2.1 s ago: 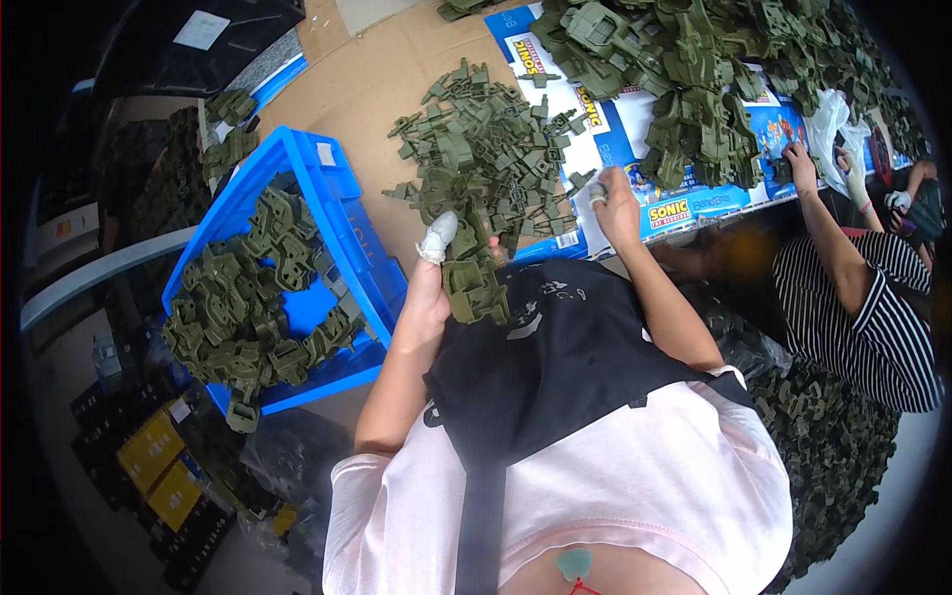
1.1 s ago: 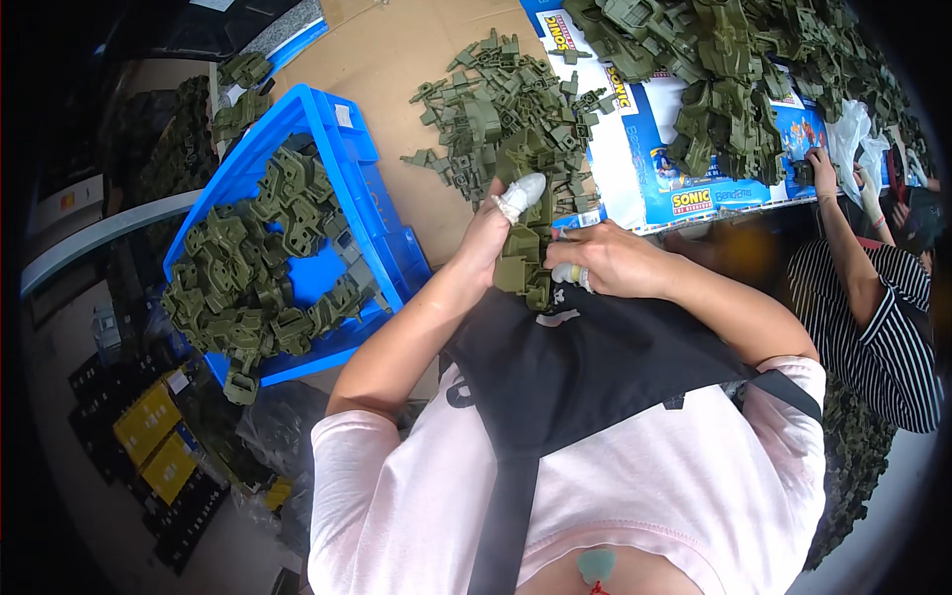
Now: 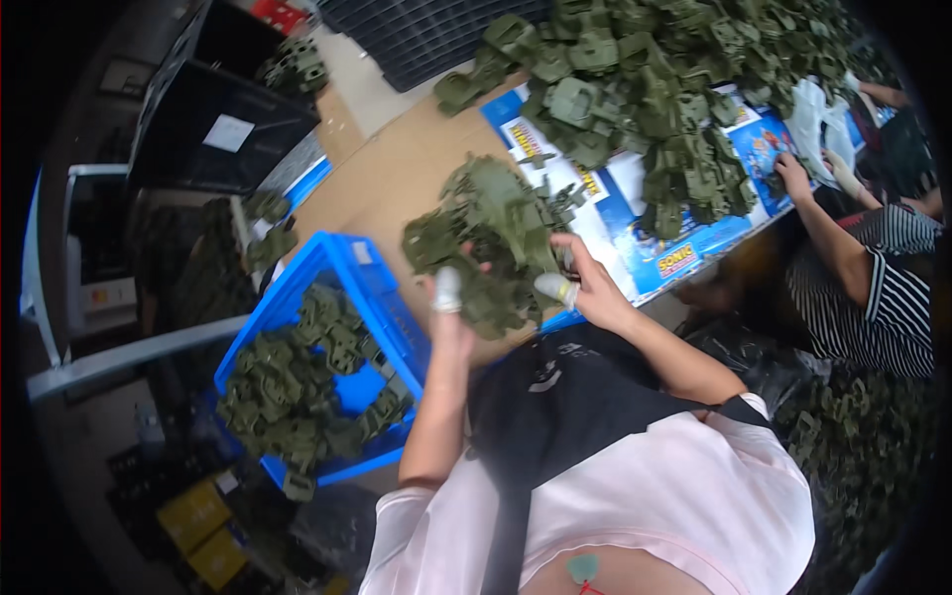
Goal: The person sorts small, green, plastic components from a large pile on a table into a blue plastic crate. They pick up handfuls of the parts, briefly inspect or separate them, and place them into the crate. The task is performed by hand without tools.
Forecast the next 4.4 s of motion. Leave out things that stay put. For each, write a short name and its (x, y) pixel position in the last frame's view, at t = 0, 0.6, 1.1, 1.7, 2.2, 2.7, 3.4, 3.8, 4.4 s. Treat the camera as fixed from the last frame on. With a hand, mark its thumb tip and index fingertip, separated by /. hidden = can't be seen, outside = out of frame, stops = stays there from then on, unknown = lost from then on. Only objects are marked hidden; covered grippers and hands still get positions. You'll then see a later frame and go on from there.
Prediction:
green plastic toy car body shell: (513, 216) (480, 270) (560, 351) (550, 340) (537, 324) (540, 344) (552, 319) (528, 308) (410, 152)
green plastic toy car chassis: (458, 275) (454, 286) (542, 362) (547, 353) (538, 336) (534, 356) (543, 328) (533, 320) hidden
left hand: (432, 270)/(453, 246) (471, 278)/(453, 255) (535, 347)/(553, 290) (540, 355)/(565, 302) (514, 355)/(498, 285) (531, 358)/(518, 312) (530, 334)/(514, 275) (508, 346)/(474, 291) (385, 185)/(345, 166)
right hand: (538, 282)/(545, 248) (528, 299)/(518, 264) (570, 345)/(555, 300) (590, 342)/(566, 307) (588, 315)/(578, 258) (564, 336)/(508, 304) (587, 320)/(533, 271) (586, 312)/(567, 267) (609, 274)/(599, 248)

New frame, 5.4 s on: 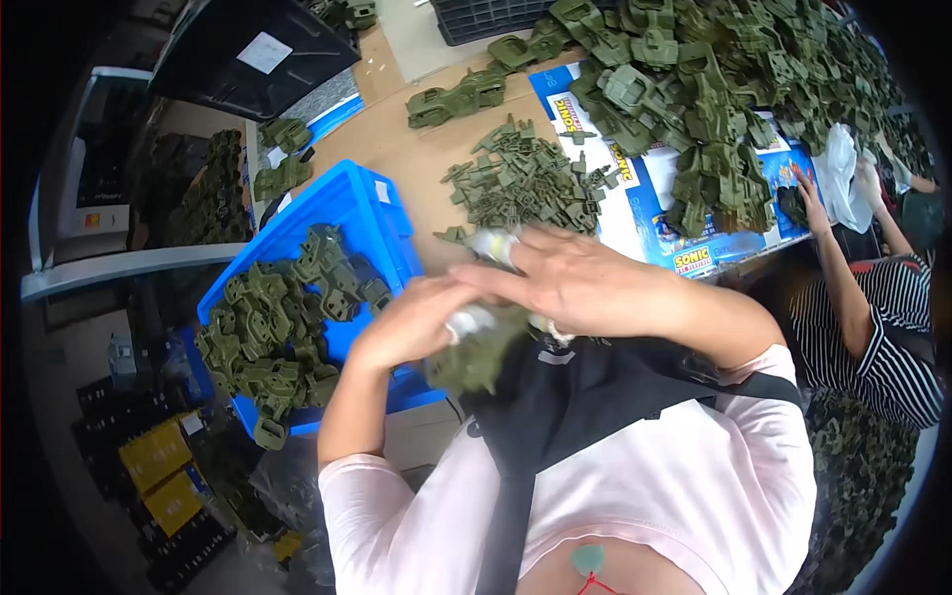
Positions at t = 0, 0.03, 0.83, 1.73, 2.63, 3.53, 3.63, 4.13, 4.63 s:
green plastic toy car body shell: (483, 345) (496, 346) (639, 212) (644, 223) stops
green plastic toy car chassis: (476, 360) (487, 363) (470, 262) (532, 288) (522, 282) (528, 283) (541, 291) (549, 299) (523, 265)
left hand: (448, 310)/(468, 289) (472, 328)/(498, 307) (448, 265)/(483, 244) (544, 281)/(545, 239) (526, 269)/(531, 241) (513, 249)/(537, 256) (532, 252)/(553, 260) (548, 261)/(557, 265) (501, 225)/(534, 238)
right hand: (558, 300)/(477, 260) (567, 316)/(482, 268) (647, 254)/(666, 210) (613, 273)/(584, 249) (604, 224)/(587, 203) (590, 307)/(577, 294) (594, 323)/(570, 313) (589, 338)/(571, 333) (653, 258)/(657, 231)

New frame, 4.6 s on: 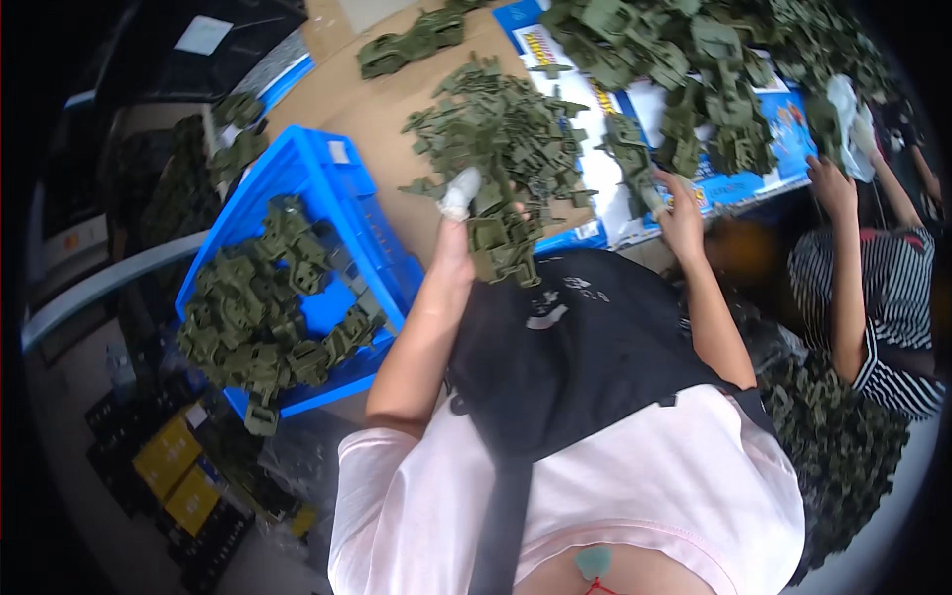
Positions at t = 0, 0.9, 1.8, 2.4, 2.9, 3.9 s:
green plastic toy car body shell: (632, 161) (506, 174) (553, 253) (550, 262) (561, 256) (547, 260)
green plastic toy car chassis: (495, 216) (487, 190) (544, 263) (542, 274) (554, 268) (547, 272)
left hand: (465, 173)/(506, 185) (515, 189)/(463, 154) (543, 269)/(565, 206) (542, 273)/(567, 226) (540, 269)/(569, 204) (544, 300)/(518, 238)
right hand: (643, 200)/(647, 170) (556, 249)/(552, 194) (604, 259)/(576, 209) (587, 270)/(571, 233) (587, 268)/(576, 228) (549, 286)/(506, 227)

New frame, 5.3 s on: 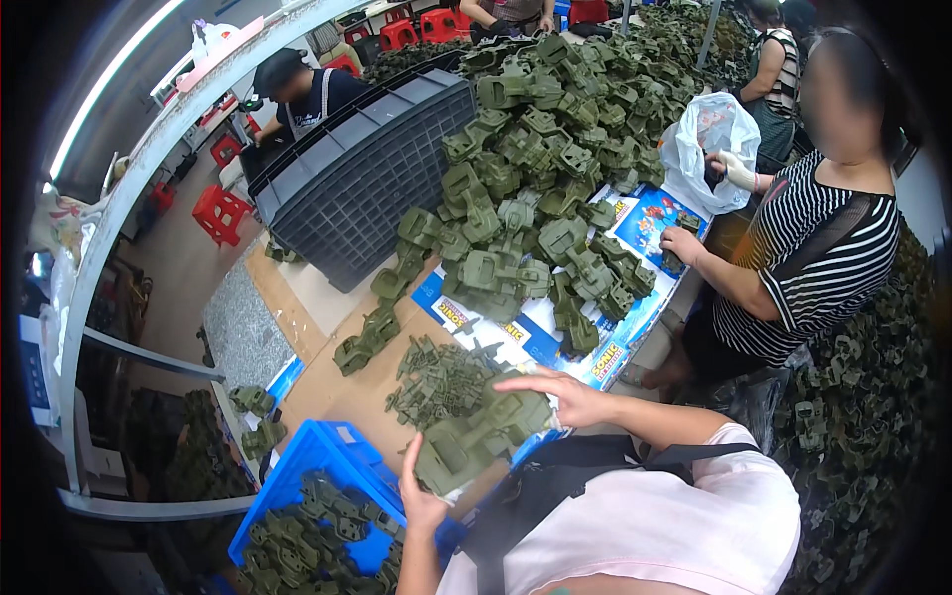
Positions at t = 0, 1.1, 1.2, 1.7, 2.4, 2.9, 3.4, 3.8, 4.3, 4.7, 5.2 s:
green plastic toy car body shell: (366, 339) (366, 339) (366, 339) (368, 309) hidden hidden hidden hidden hidden hidden hidden
green plastic toy car body shell: hidden hidden hidden hidden outside (298, 514) (451, 462) (454, 426) hidden hidden hidden
green plastic toy car chassis: hidden hidden hidden hidden outside (302, 518) (447, 472) (413, 493) (450, 471) (470, 468) (479, 473)
left hand: (471, 479)/(415, 434) outside (346, 594)/outside outside outside (334, 536)/(297, 536) (483, 490)/(418, 471) (439, 504)/(393, 484) (428, 456)/(448, 447) (479, 460)/(465, 427) (498, 471)/(483, 440)
right hand: (530, 425)/(499, 383) (470, 141)/(442, 128) (408, 260)/(381, 245) (428, 302)/(389, 289) (543, 212)/(530, 181) (458, 439)/(431, 413) (502, 467)/(455, 427) (490, 453)/(469, 407) (542, 418)/(534, 405) (520, 425)/(493, 420) (522, 431)/(499, 433)

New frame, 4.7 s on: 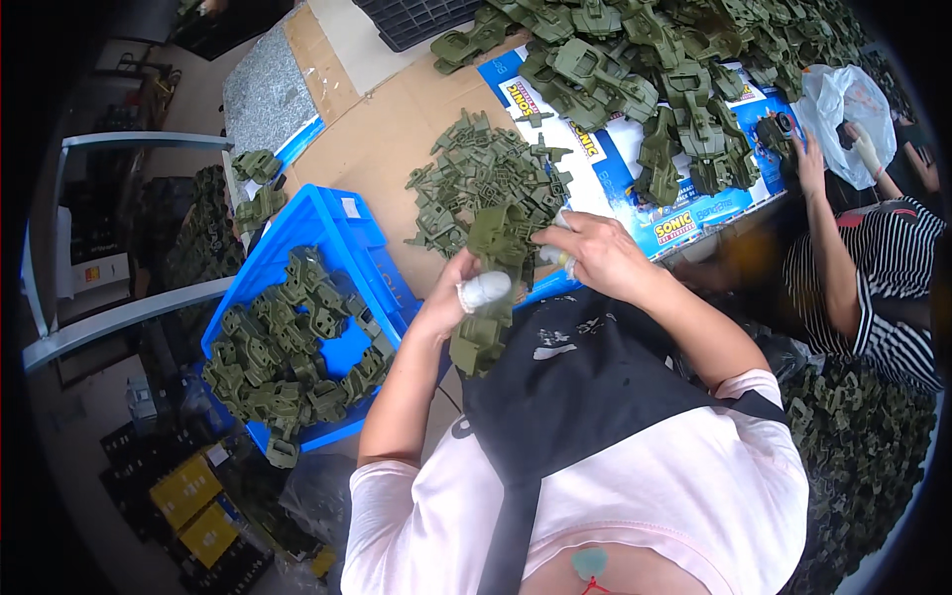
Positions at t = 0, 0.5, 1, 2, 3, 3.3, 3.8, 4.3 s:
green plastic toy car body shell: hidden hidden hidden hidden (455, 239) (471, 242) (456, 252) (529, 299)
green plastic toy car chassis: (491, 286) (499, 296) (458, 265) (512, 289) (433, 268) (459, 259) (447, 265) (527, 312)
left hand: (507, 280)/(501, 232) (523, 303)/(518, 256) (450, 241)/(451, 220) (512, 254)/(514, 247) (443, 260)/(406, 236) (487, 260)/(439, 232) (462, 251)/(435, 224) (517, 311)/(540, 255)
right hand: (570, 255)/(542, 236) (568, 263)/(541, 255) (518, 151)/(510, 145) (570, 316)/(542, 316) (505, 284)/(484, 215) (525, 298)/(504, 222) (524, 271)/(510, 226) (581, 295)/(541, 260)

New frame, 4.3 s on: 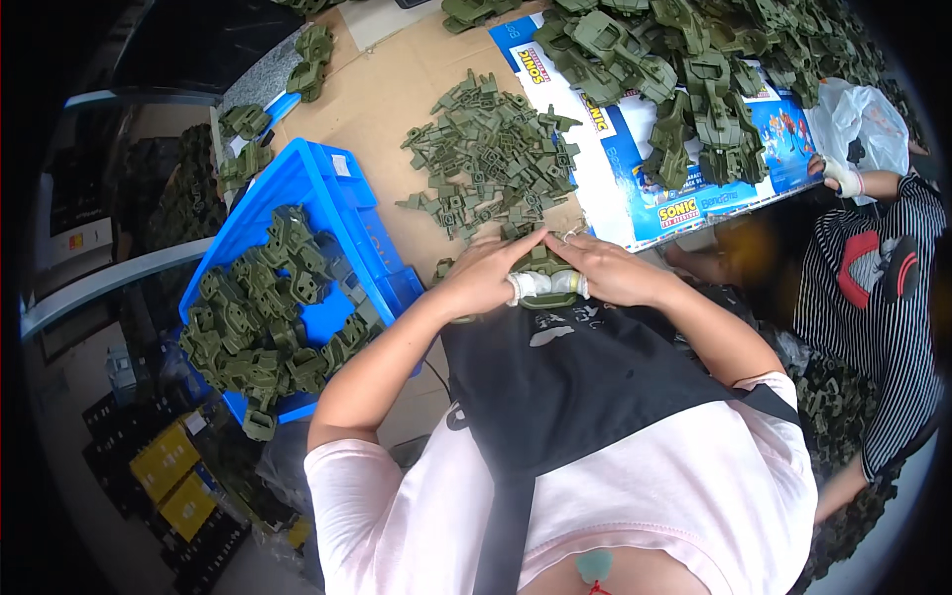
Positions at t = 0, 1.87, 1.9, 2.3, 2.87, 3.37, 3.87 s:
green plastic toy car body shell: (528, 271) (554, 214) (554, 208) (547, 252) (570, 186) hidden hidden
green plastic toy car chassis: (525, 284) (547, 225) (546, 220) (542, 266) (567, 203) hidden hidden
left hand: (515, 283)/(543, 225) (537, 271)/(480, 182) (535, 263)/(451, 165) (536, 259)/(525, 193) (523, 229)/(456, 137) (259, 302)/(219, 314) (272, 339)/(238, 356)
right hand: (583, 271)/(544, 231) (574, 226)/(554, 150) (578, 212)/(566, 133) (584, 252)/(539, 177) (634, 209)/(639, 145) unknown

